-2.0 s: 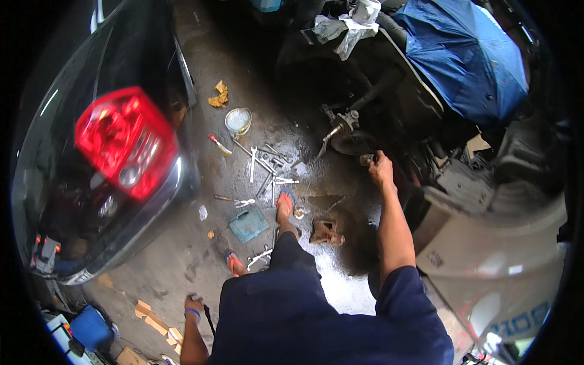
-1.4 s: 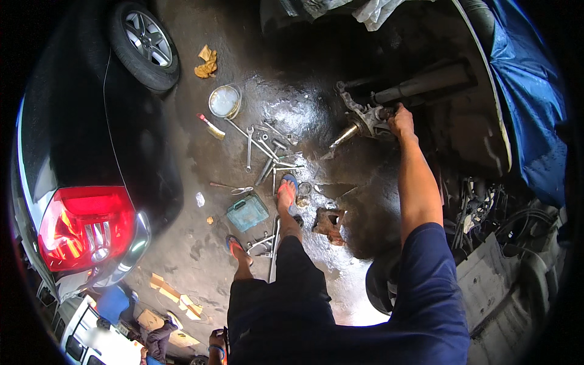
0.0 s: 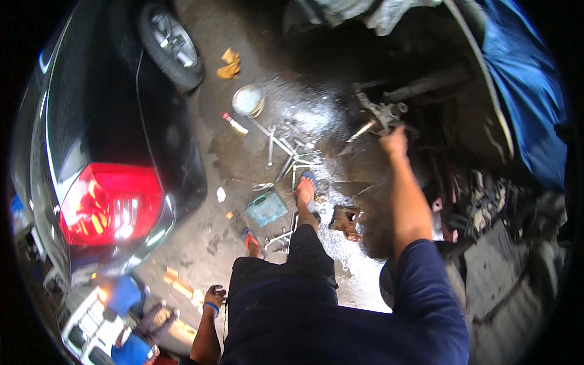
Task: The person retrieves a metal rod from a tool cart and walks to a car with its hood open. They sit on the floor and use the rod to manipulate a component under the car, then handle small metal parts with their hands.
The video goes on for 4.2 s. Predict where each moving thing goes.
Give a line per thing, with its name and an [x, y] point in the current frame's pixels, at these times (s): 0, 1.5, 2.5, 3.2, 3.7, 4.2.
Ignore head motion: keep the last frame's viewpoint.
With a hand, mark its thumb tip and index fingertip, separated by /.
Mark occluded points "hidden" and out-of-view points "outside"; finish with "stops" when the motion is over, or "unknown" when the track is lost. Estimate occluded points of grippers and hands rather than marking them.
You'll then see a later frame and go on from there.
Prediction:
small metal socket: hidden [256, 340] hidden outside [406, 364] [425, 360]
left hand: [224, 292]/[222, 287] [259, 279]/[264, 273] [380, 337]/[380, 334] [398, 335]/[398, 332] [441, 335]/[441, 333] [440, 332]/[440, 330]
right hand: [380, 134]/[398, 127] [255, 340]/[256, 337] [315, 355]/[315, 352] outside [390, 357]/[389, 356] [426, 360]/[425, 359]

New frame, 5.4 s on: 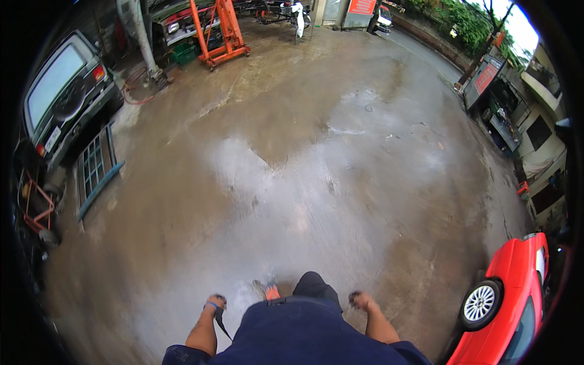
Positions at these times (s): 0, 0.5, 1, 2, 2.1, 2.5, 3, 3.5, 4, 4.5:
small metal socket: [353, 297] [344, 204] [329, 140] [332, 69] [335, 66] [342, 60] [343, 47] [346, 39] hidden hidden
left hand: [224, 302]/[225, 302] [230, 211]/[231, 214] [242, 120]/[241, 123] [275, 58]/[274, 60] [280, 45]/[280, 46] [294, 48]/[293, 50] [303, 36]/[303, 38] [315, 22]/[315, 23] [316, 17]/[315, 17] [308, 17]/[308, 18]
right hand: [350, 301]/[348, 299] [341, 210]/[343, 212] [326, 140]/[326, 144] [330, 68]/[330, 70] [328, 77]/[327, 80] [340, 59]/[339, 62] [341, 45]/[340, 48] [344, 39]/[344, 40] [339, 31]/[339, 32] [332, 21]/[331, 22]

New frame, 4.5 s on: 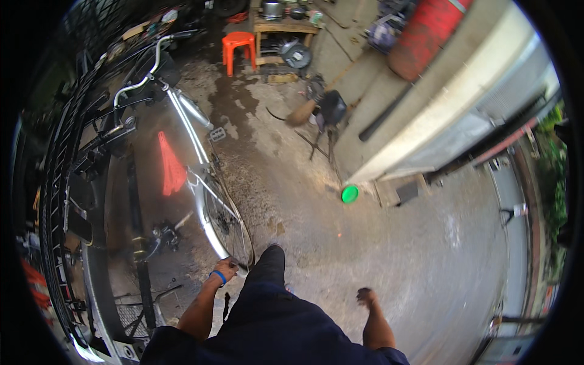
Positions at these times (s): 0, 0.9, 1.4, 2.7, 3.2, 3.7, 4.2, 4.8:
long metal ratchet wrench: hidden hidden [151, 36] [151, 36] [151, 36] [144, 41] [155, 22] [174, 13]
crumpled white rag: hidden [170, 15] [170, 15] [166, 15] [166, 29] [165, 28] [163, 28] [161, 23]
left hand: [237, 269]/[237, 265] [232, 111]/[230, 114] [201, 78]/[200, 81] [166, 24]/[165, 26] [169, 28]/[167, 31] [176, 27]/[172, 32] [172, 28]/[165, 33] [171, 26]/[164, 31]
right hand: [358, 291]/[356, 290] [311, 109]/[310, 111] [268, 57]/[267, 60] [172, 20]/[172, 21] [165, 22]/[163, 24] [158, 35]/[157, 37] [167, 16]/[168, 16] [192, 0]/[193, 0]

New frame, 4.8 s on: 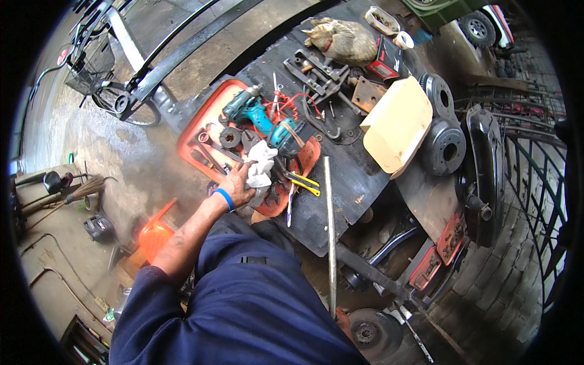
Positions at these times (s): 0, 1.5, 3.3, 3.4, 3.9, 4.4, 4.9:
long metal ratchet wrench: [331, 251] [87, 140] [61, 61] [62, 58] [78, 20] hidden hidden
left hand: [250, 189]/[251, 161] [155, 247]/[160, 246] [45, 100]/[47, 101] [46, 97]/[48, 99] [60, 51]/[61, 52] unknown
right hand: [324, 317]/[325, 318] [97, 142]/[101, 138] [62, 72]/[65, 72] [62, 69]/[65, 69] [71, 35]/[73, 35] [91, 0]/[92, 1] unknown

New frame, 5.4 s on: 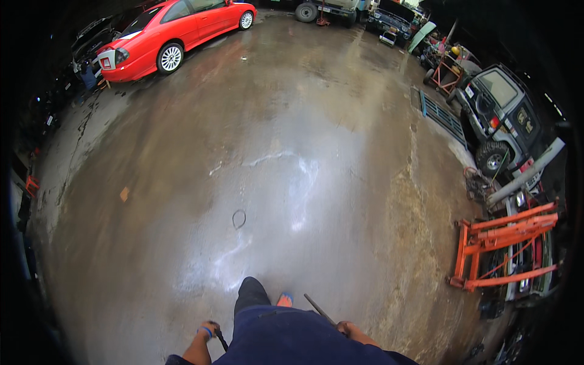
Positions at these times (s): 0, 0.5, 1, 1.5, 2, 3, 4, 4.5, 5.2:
long metal ratchet wrench: [327, 317] [312, 211] [298, 131] [294, 89] [291, 65] [289, 35] [288, 17] [285, 13] [282, 8]
left hand: [220, 327]/[220, 327] [210, 169]/[211, 172] [221, 145]/[221, 148] [229, 77]/[229, 79] [241, 66]/[241, 68] [256, 35]/[256, 37] [262, 24]/[262, 25] [258, 17]/[257, 19] [266, 7]/[266, 7]
right hand: [331, 334]/[334, 335] [307, 227]/[313, 231] [301, 133]/[305, 137] [288, 85]/[291, 89] [293, 64]/[296, 68] [293, 33]/[294, 35] [289, 15]/[290, 17] [283, 13]/[284, 14] [281, 7]/[283, 7]

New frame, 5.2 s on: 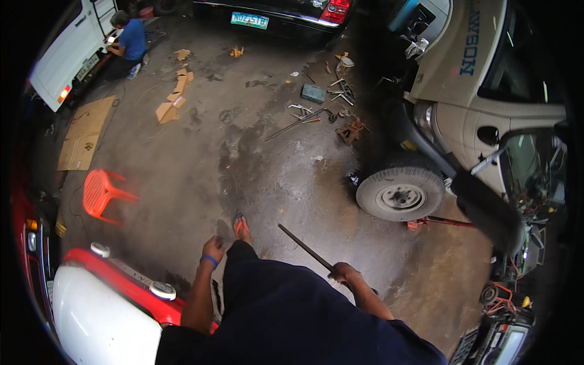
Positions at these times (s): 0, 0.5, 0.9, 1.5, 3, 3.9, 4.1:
long metal ratchet wrench: [324, 262] [307, 151] [324, 88] [354, 56] [385, 66] [395, 79] [394, 78]
left hand: [225, 244]/[223, 237] [283, 146]/[283, 142] [306, 92]/[298, 94] [337, 57]/[331, 56] [374, 58]/[369, 58] [389, 73]/[385, 74] [388, 71]/[383, 71]
right hand: [328, 277]/[335, 278] [316, 151]/[313, 151] [336, 83]/[333, 86] [363, 51]/[362, 52] [406, 75]/[406, 78] [410, 82]/[409, 86] [410, 83]/[409, 88]

